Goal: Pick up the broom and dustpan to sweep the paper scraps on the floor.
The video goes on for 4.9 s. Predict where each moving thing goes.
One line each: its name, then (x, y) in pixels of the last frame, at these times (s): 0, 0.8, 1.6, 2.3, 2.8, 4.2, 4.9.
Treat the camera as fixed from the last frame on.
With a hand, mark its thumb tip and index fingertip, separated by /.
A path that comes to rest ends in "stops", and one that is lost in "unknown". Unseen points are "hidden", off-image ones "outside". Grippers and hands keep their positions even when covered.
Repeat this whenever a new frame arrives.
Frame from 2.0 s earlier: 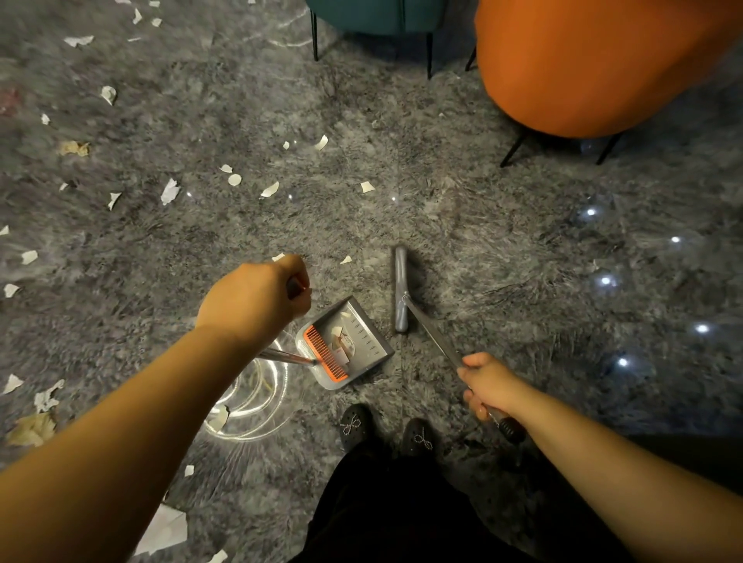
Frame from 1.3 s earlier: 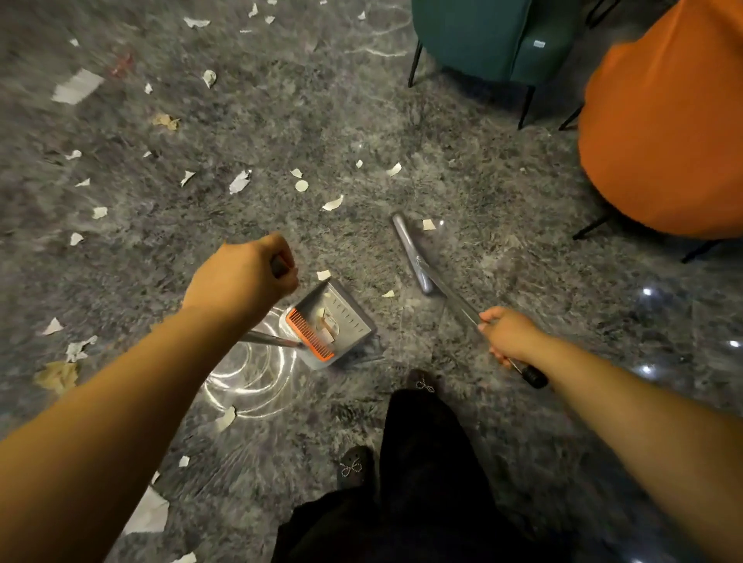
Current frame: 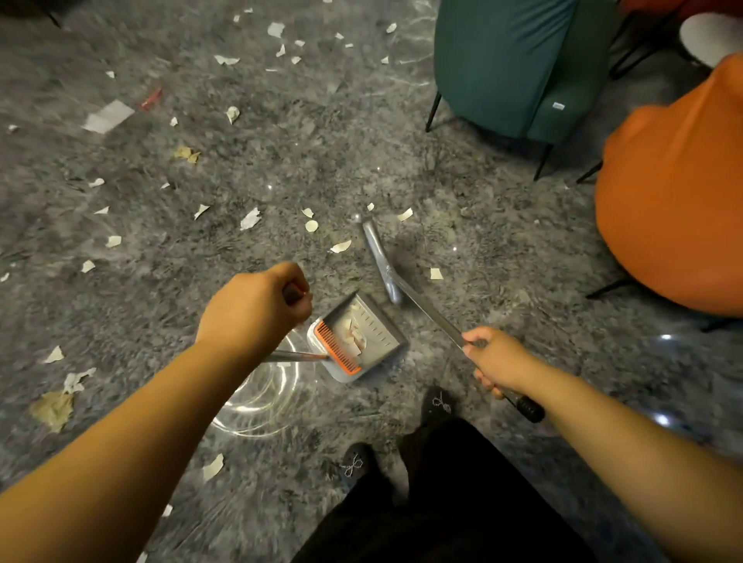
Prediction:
gray broom with metal handle: (427, 310) (522, 210) (477, 203) (467, 131) (438, 126) (380, 164) (370, 262)
gray dustpan with orange comb: (355, 338) (454, 202) (434, 194) (393, 137) (391, 108) (330, 238) (323, 287)
oblong paper scrap: (405, 215) (405, 215) (405, 215) (405, 215) hidden (339, 246) hidden
left hand: (306, 297)/(299, 293) (425, 158)/(424, 153) (409, 153)/(405, 152) (352, 106)/(348, 103) (349, 79)/(345, 78) (261, 247)/(255, 239) (252, 272)/(245, 267)
right hand: (464, 346)/(460, 337) (550, 228)/(545, 228) (514, 223)/(507, 222) (494, 140)/(491, 142) (474, 122)/(466, 130) (407, 153)/(408, 160) (401, 238)/(394, 244)

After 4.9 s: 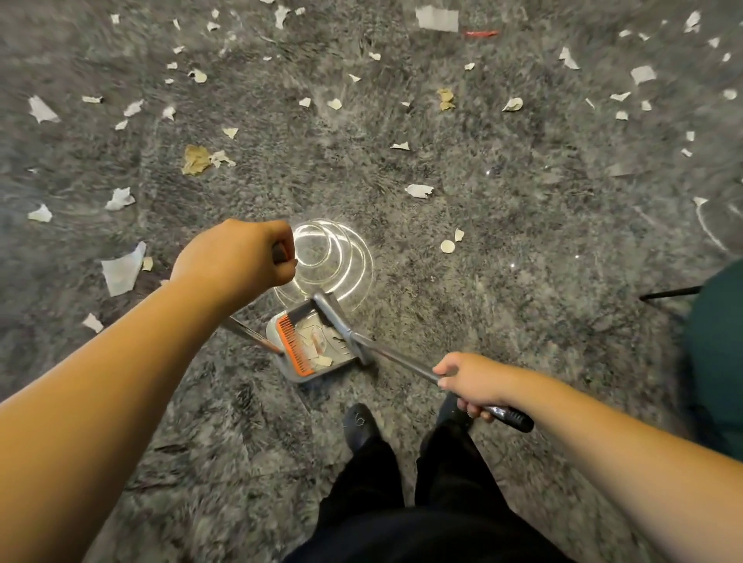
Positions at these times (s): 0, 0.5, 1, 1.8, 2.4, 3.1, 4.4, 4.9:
gray broom with metal handle: (397, 356) (363, 323) (325, 258) (249, 355) (340, 298) (546, 199) (512, 128) (513, 62)
gray dustpan with orange comb: (313, 341) (247, 349) (164, 366) (136, 397) (222, 339) (466, 175) (431, 90) (429, 43)
left hand: (289, 264)/(283, 258) (161, 309)/(153, 305) (77, 334)/(62, 336) (52, 363)/(37, 368) (134, 297)/(129, 295) (441, 128)/(441, 122) (385, 31)/(383, 25) outside
right hand: (440, 379)/(434, 370) (407, 345)/(400, 335) (351, 261)/(351, 259) (283, 349)/(282, 350) (373, 318)/(370, 314) (578, 216)/(570, 214) (540, 143)/(533, 147) (534, 68)/(530, 74)

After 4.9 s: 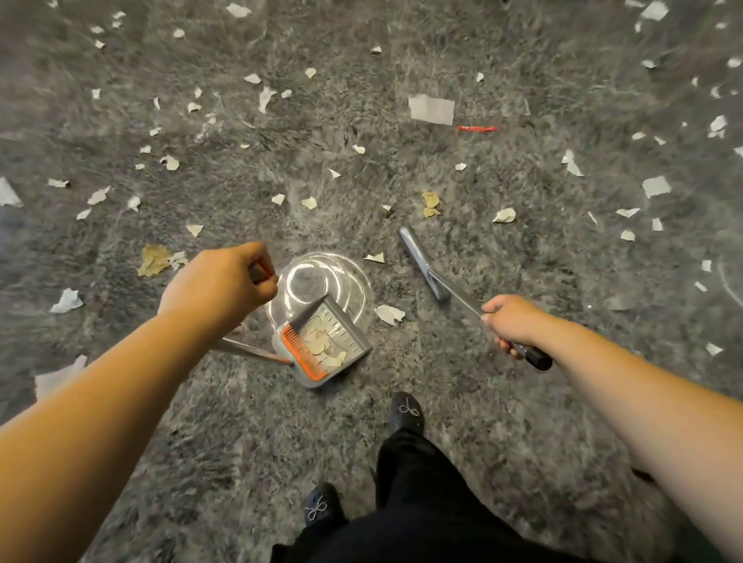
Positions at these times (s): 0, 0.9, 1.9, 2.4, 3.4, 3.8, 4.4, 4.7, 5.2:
gray broom with metal handle: (461, 296) (407, 327) (134, 468) outside outside outside outside outside outside
gray dustpan with orange comb: (322, 341) (312, 330) outside outside outside outside outside outside outside
large white paper piece: (58, 380) (58, 380) (58, 380) (58, 380) (58, 380) (79, 403) (101, 485) (88, 502) (62, 536)
jagged white paper scrap: (390, 313) (372, 327) (232, 442) (133, 528) (105, 514) (105, 517) hidden hidden hidden
left hand: (272, 283)/(266, 279) (266, 284)/(261, 280) outside outside outside outside outside outside outside
right hand: (482, 317)/(482, 312) (437, 349)/(435, 345) (184, 477)/(184, 463) (29, 490)/(35, 482) outside outside outside outside outside

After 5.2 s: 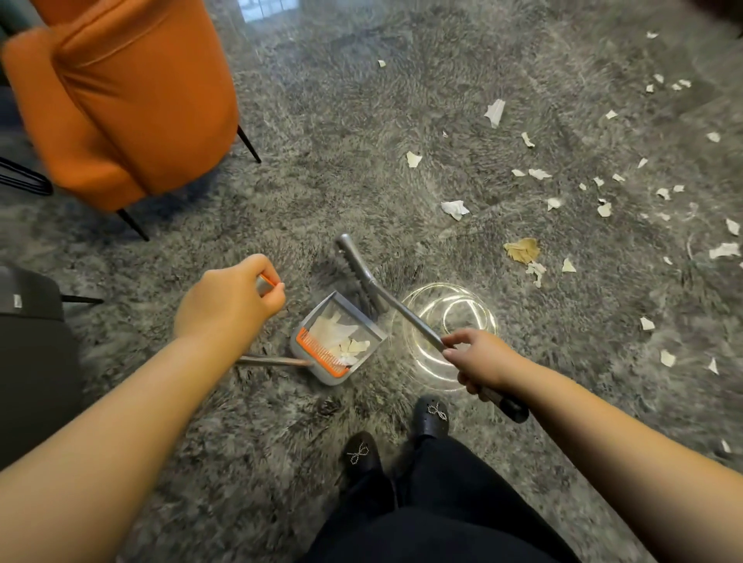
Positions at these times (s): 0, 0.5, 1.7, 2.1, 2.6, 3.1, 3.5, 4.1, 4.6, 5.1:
gray broom with metal handle: (411, 317) (402, 212) (351, 167) (423, 117) (520, 112) (481, 95) (470, 49) (449, 41) (416, 19) outside
gray dustpan with orange comb: (338, 339) (304, 216) (287, 112) (355, 53) (441, 34) (459, 20) outside outside outside outside
large white paper piece: (330, 331) (299, 273) hidden hidden hidden hidden hidden hidden hidden hidden
crumpled white paper scrap: (455, 209) (455, 209) (455, 209) (455, 209) (455, 209) (412, 193) hidden hidden hidden hidden
left hand: (280, 281)/(266, 289) (258, 165)/(246, 169) (257, 67)/(245, 61) (329, 18)/(322, 12) outside outside outside outside outside outside
right hand: (444, 350)/(438, 340) (431, 229)/(426, 232) (379, 178)/(377, 181) (440, 137)/(438, 138) (525, 129)/(520, 137) (497, 108)/(491, 115) (478, 62)/(477, 69) (450, 49)/(448, 59) (425, 28)/(425, 36) (468, 1)/(468, 10)

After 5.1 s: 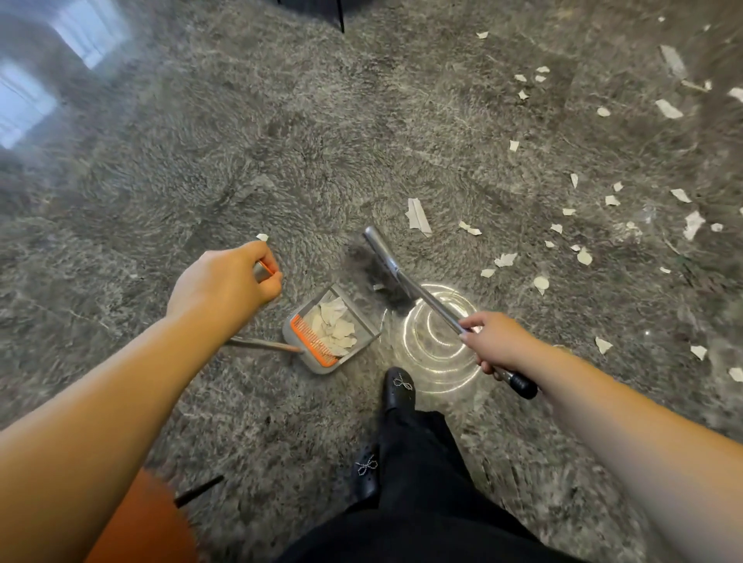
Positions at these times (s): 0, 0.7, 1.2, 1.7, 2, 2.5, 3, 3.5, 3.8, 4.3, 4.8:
gray broom with metal handle: (432, 302) (396, 267) (344, 204) (259, 174) (217, 174) (203, 183) (311, 137) (456, 136) (448, 130) (447, 114) (524, 120)
gray dustpan with orange comb: (330, 330) (340, 255) (268, 209) (127, 184) (96, 174) (90, 156) (217, 98) (353, 76) (385, 69) (408, 65) (469, 42)
narrow twisted paper scrap: (470, 229) (470, 229) (470, 229) (470, 229) (470, 229) (470, 229) (470, 229) (470, 229) (470, 229) (470, 229) (507, 97)
left hand: (277, 276)/(267, 277) (297, 203)/(289, 203) (185, 171)/(171, 173) (72, 131)/(57, 133) (55, 116)/(44, 118) (58, 111)/(43, 109) (180, 51)/(169, 46) (346, 27)/(343, 23) (386, 21)/(381, 16) (387, 13)/(383, 5) outside
right hand: (463, 333)/(456, 324) (430, 280)/(422, 279) (379, 222)/(373, 219) (281, 185)/(282, 189) (242, 186)/(245, 193) (234, 186)/(234, 188) (329, 158)/(331, 159) (466, 154)/(468, 156) (461, 146)/(459, 154) (466, 134)/(463, 136) (524, 143)/(526, 148)

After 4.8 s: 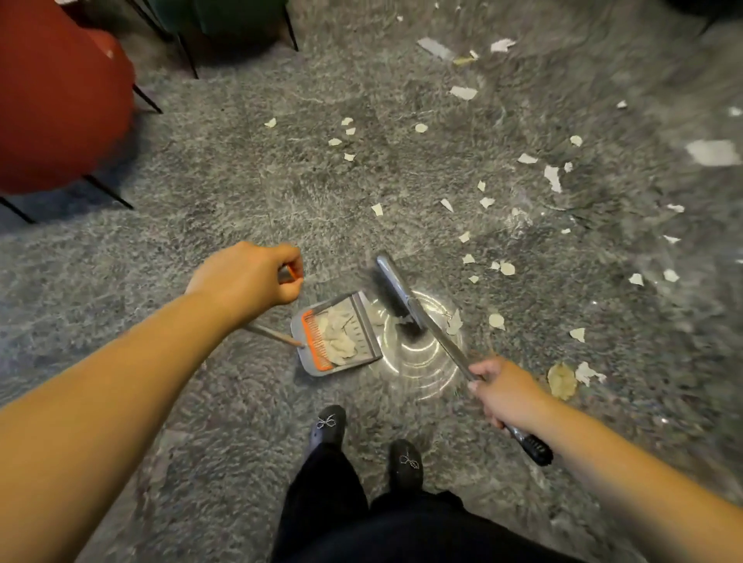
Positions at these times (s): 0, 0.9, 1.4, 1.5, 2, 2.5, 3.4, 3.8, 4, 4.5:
gray broom with metal handle: (441, 338) (419, 343) (382, 335) (393, 332) (420, 324) (362, 324) (498, 329) (607, 341) (627, 340) (580, 323)
gray dustpan with orange comb: (336, 334) (337, 284) (318, 288) (321, 288) (311, 288) (297, 286) (441, 262) (531, 275) (544, 272) (550, 262)
large white paper piece: hidden hidden hidden hidden hidden hidden (458, 275) (561, 297) (561, 297) (536, 278)
left hand: (295, 283)/(293, 278) (334, 225)/(330, 218) (314, 224)/(310, 220) (312, 225)/(308, 222) (292, 209)/(286, 203) (295, 215)/(291, 210) (408, 199)/(405, 194) (527, 199)/(526, 193) (554, 198)/(553, 192) (565, 189)/(564, 186)
right hand: (470, 381)/(467, 367) (424, 381)/(428, 384) (397, 375)/(402, 365) (406, 374)/(412, 365) (429, 357)/(434, 351) (379, 352)/(382, 349) (512, 370)/(514, 363) (625, 382)/(620, 384) (644, 372)/(639, 372) (605, 354)/(597, 349)

